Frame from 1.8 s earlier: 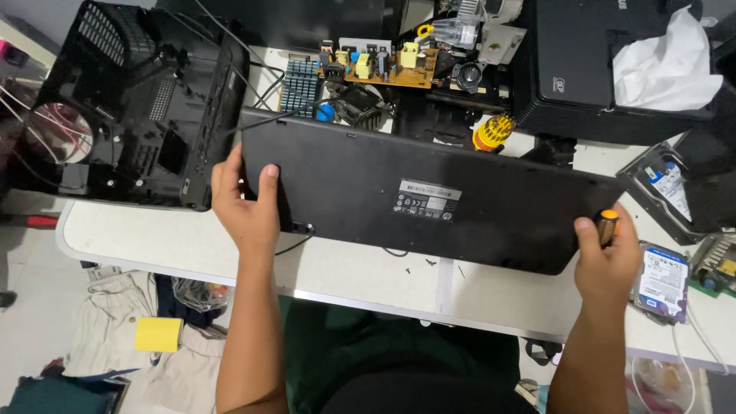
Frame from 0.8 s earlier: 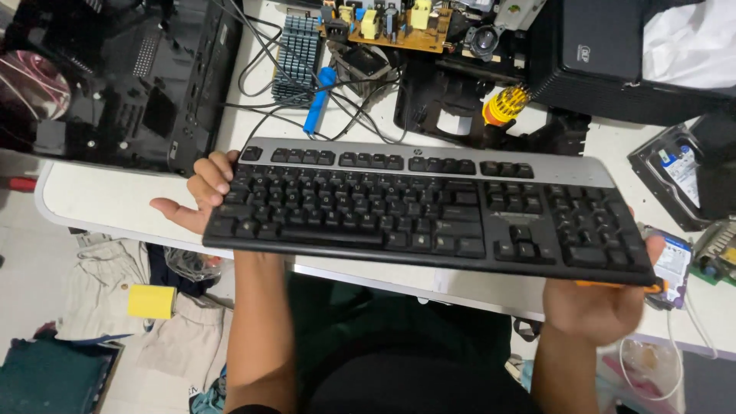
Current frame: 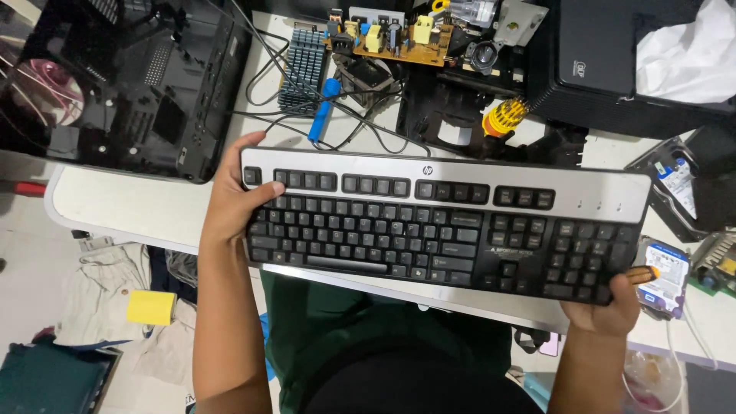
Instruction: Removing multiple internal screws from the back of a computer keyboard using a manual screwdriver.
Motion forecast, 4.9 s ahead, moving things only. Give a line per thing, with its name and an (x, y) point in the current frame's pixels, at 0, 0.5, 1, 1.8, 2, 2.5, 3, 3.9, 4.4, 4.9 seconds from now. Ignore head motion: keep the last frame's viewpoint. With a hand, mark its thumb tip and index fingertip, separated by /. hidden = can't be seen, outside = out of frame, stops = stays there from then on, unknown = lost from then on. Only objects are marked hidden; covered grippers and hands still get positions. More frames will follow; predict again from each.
black and silver HP keyboard: (437, 224) (437, 216) (429, 185) (428, 162) stops
orange and black screwdriver: (638, 275) (628, 262) (606, 221) (598, 200) (601, 204) (609, 212) stops
left hand: (282, 184)/(264, 136) (286, 162)/(267, 112) (286, 147)/(261, 97) (277, 104)/(262, 71) (277, 106)/(262, 74) (256, 106)/(258, 83) (250, 121)/(255, 89) (261, 124)/(254, 85) stops
right hand: (620, 275)/(601, 235) (596, 252)/(575, 229) (583, 212)/(599, 200) (572, 187)/(580, 172) (576, 187)/(583, 172) (584, 192)/(584, 178) (582, 194)/(579, 202) (581, 195)/(584, 213) (582, 194)/(583, 208) (581, 191)/(575, 195)

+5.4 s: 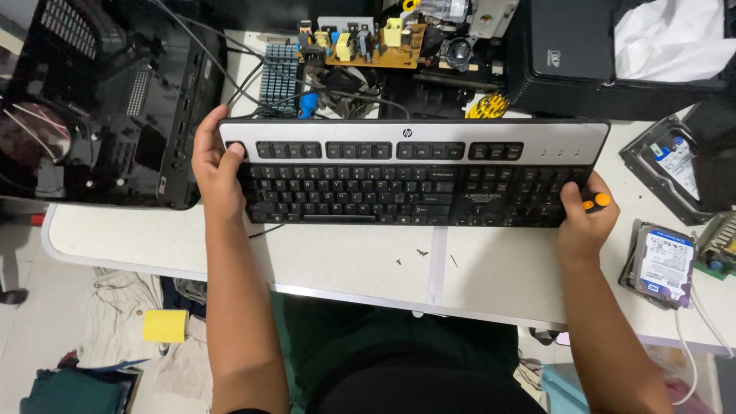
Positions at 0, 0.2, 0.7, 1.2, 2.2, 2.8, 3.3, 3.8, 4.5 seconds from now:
black and silver HP keyboard: (411, 173) (408, 173) (410, 172) (409, 171) (409, 170) (406, 182) (412, 187) (428, 193) (186, 66)
orange and black screwdriver: (595, 202) (593, 204) (594, 201) (591, 200) (592, 200) (601, 211) (617, 210) (712, 262) (501, 123)
left hand: (238, 145)/(223, 110) (237, 147)/(222, 110) (238, 144)/(221, 108) (231, 139)/(219, 104) (235, 140)/(218, 105) (225, 146)/(210, 108) (357, 230)/(330, 158) (424, 225)/(432, 219) (216, 102)/(243, 80)
right hand: (570, 180)/(569, 167) (569, 182)/(569, 167) (570, 180)/(566, 172) (572, 176)/(573, 163) (572, 177)/(571, 166) (576, 197)/(585, 173) (585, 195)/(585, 161) (675, 238)/(713, 184) (488, 110)/(460, 74)

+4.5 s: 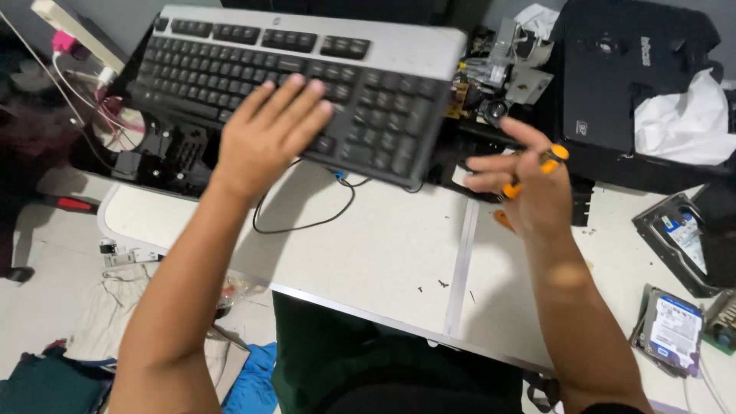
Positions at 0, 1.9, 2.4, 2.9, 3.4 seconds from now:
black and silver HP keyboard: (293, 86) (241, 44) stops
black and silver HP keyboard: hidden hidden hidden outside (332, 129)
orange and black screwdriver: (537, 170) (536, 236) (534, 234) (541, 234) (532, 244)
right hand: (530, 157)/(504, 126) (515, 223)/(507, 216) (512, 222)/(504, 215) (520, 220)/(509, 215) (522, 232)/(505, 220)

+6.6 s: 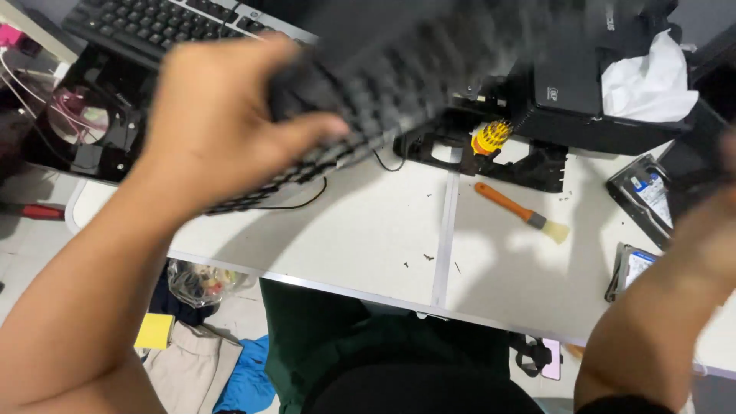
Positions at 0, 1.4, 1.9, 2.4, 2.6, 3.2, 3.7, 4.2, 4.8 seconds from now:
black and silver HP keyboard: (397, 86) (417, 230) (416, 186) (410, 186) (403, 186) (395, 241) (393, 279) stops
orange and black screwdriver: hidden (587, 281) (573, 239) (602, 226) (584, 208) (700, 293) (536, 202) (504, 164) (439, 227)
left hand: (344, 129)/(301, 91) (232, 192)/(245, 185) (266, 138)/(263, 168) (263, 144)/(266, 167) (256, 144)/(264, 157) (200, 199)/(228, 190) (194, 219)/(243, 211) (199, 217)/(239, 212) (204, 211)/(245, 207)
right hand: (704, 155)/(668, 156) (616, 235)/(568, 230) (595, 211)/(570, 199) (650, 226)/(591, 213) (626, 197)/(574, 199) (732, 275)/(700, 262) (522, 199)/(517, 187) (493, 162)/(496, 142) (439, 225)/(430, 220)

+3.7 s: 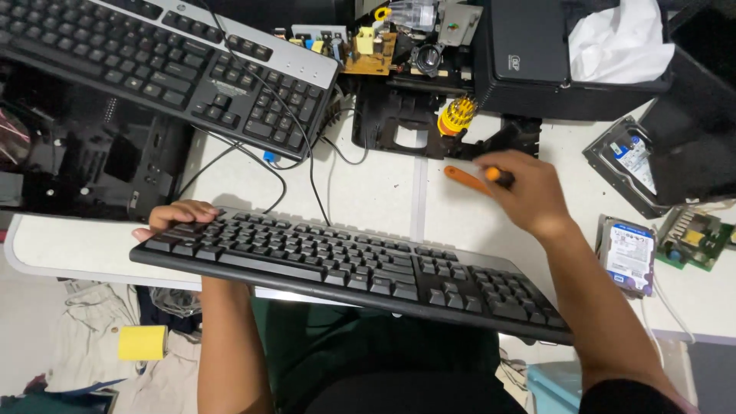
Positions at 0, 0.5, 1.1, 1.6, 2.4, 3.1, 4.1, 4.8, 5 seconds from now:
black and silver HP keyboard: (362, 270) (362, 271) (366, 268) (361, 265) (366, 214) (361, 156) (360, 152) (360, 173) (362, 172)
orange and black screwdriver: (499, 176) (465, 138) (404, 211) (474, 129) (548, 142) (481, 227) (520, 189) (497, 194) (493, 195)
yellow screwdriver bit holder: (455, 117) (452, 120) (456, 118) (453, 116) (512, 131) (457, 220) (452, 223) stops
left hand: (134, 233)/(188, 218) (142, 230)/(188, 219) (146, 223)/(194, 213) (142, 225)/(190, 211) (169, 201)/(182, 166) (175, 153)/(189, 166) (212, 154)/(173, 141) (404, 224)/(402, 199) (423, 249)/(414, 205)
right hand: (485, 174)/(479, 161) (455, 136)/(454, 114) (405, 209)/(394, 204) (458, 131)/(470, 102) (520, 145)/(537, 129) (478, 226)/(466, 217) (490, 182)/(499, 183) (471, 186)/(473, 181) (467, 188)/(468, 181)

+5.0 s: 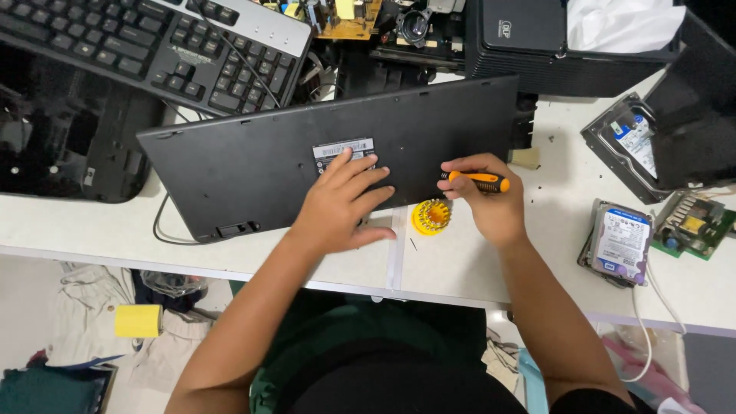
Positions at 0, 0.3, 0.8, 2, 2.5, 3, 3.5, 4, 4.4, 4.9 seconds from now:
orange and black screwdriver: (478, 182) (481, 181) (414, 147) (393, 155) (393, 159) (383, 158) (377, 167) (463, 145) (437, 165) (429, 170)
yellow screwdriver bit holder: (431, 216) (428, 217) (334, 166) (333, 169) (335, 170) (332, 169) (329, 172) (336, 172) stops
thin metal screwdriver bit: hidden hidden hidden hidden hidden hidden hidden (395, 151) (376, 169) (374, 178)
left hand: (402, 239)/(394, 192) (441, 235)/(422, 199) (361, 187)/(352, 135) (367, 187)/(352, 147) (367, 184)/(354, 148) (366, 186)/(350, 146) stops
right hand: (450, 174)/(453, 167) (453, 174)/(457, 163) (371, 138)/(368, 127) (359, 155)/(348, 153) (361, 160)/(349, 160) (351, 147)/(350, 141) (360, 168)/(349, 135) (395, 155)/(412, 98) (371, 189)/(385, 99) (363, 198)/(376, 111)

